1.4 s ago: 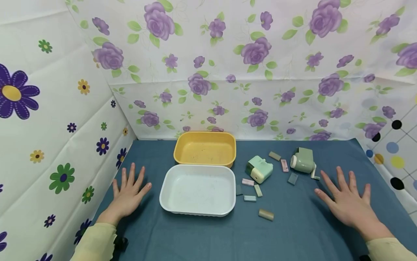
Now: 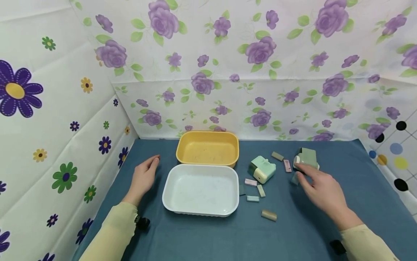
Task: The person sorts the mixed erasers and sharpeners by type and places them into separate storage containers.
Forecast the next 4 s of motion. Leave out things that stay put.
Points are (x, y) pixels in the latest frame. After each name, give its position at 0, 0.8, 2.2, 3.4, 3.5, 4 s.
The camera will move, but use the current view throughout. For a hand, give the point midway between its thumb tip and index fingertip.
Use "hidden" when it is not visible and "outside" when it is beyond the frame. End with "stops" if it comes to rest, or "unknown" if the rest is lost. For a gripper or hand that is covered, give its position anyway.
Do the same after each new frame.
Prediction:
left hand: (157, 155) (172, 142) unknown
right hand: (290, 168) (269, 163) (252, 161) stops

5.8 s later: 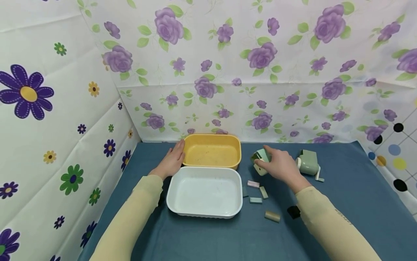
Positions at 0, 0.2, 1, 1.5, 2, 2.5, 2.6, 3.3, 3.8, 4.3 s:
mint and cream pencil sharpener: (261, 161) (260, 158) (252, 151) (245, 150) (234, 150) (220, 153) (218, 152) (206, 152) (200, 150) (201, 151)
right hand: (256, 152) (256, 149) (248, 141) (241, 140) (230, 142) (216, 144) (214, 144) (201, 143) (196, 143) (197, 144)

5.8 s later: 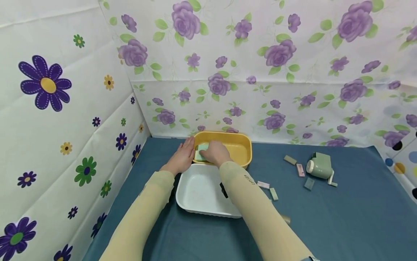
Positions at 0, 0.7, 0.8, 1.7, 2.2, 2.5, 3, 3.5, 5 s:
right hand: (202, 151) (203, 151) (203, 152) (203, 153) (204, 152) (205, 153) (216, 147) (229, 142) (307, 146)

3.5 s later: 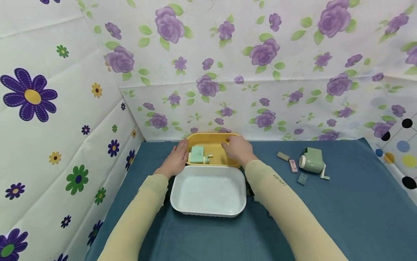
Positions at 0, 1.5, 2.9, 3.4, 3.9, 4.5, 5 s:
right hand: (221, 142) (298, 142) (309, 148) (311, 149) (309, 153) (304, 159) (305, 159)

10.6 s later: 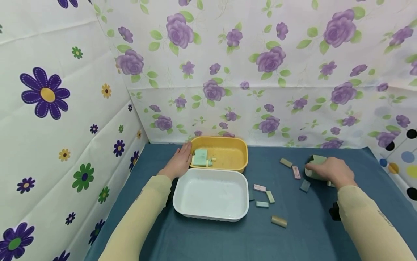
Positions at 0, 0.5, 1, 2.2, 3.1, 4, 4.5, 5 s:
sage green crank pencil sharpener: (317, 167) (311, 160) (295, 156) (280, 153) (259, 150) (233, 149) (228, 149) (225, 154)
right hand: (310, 168) (306, 158) (290, 154) (275, 155) (252, 146) (227, 151) (222, 149) (221, 150)

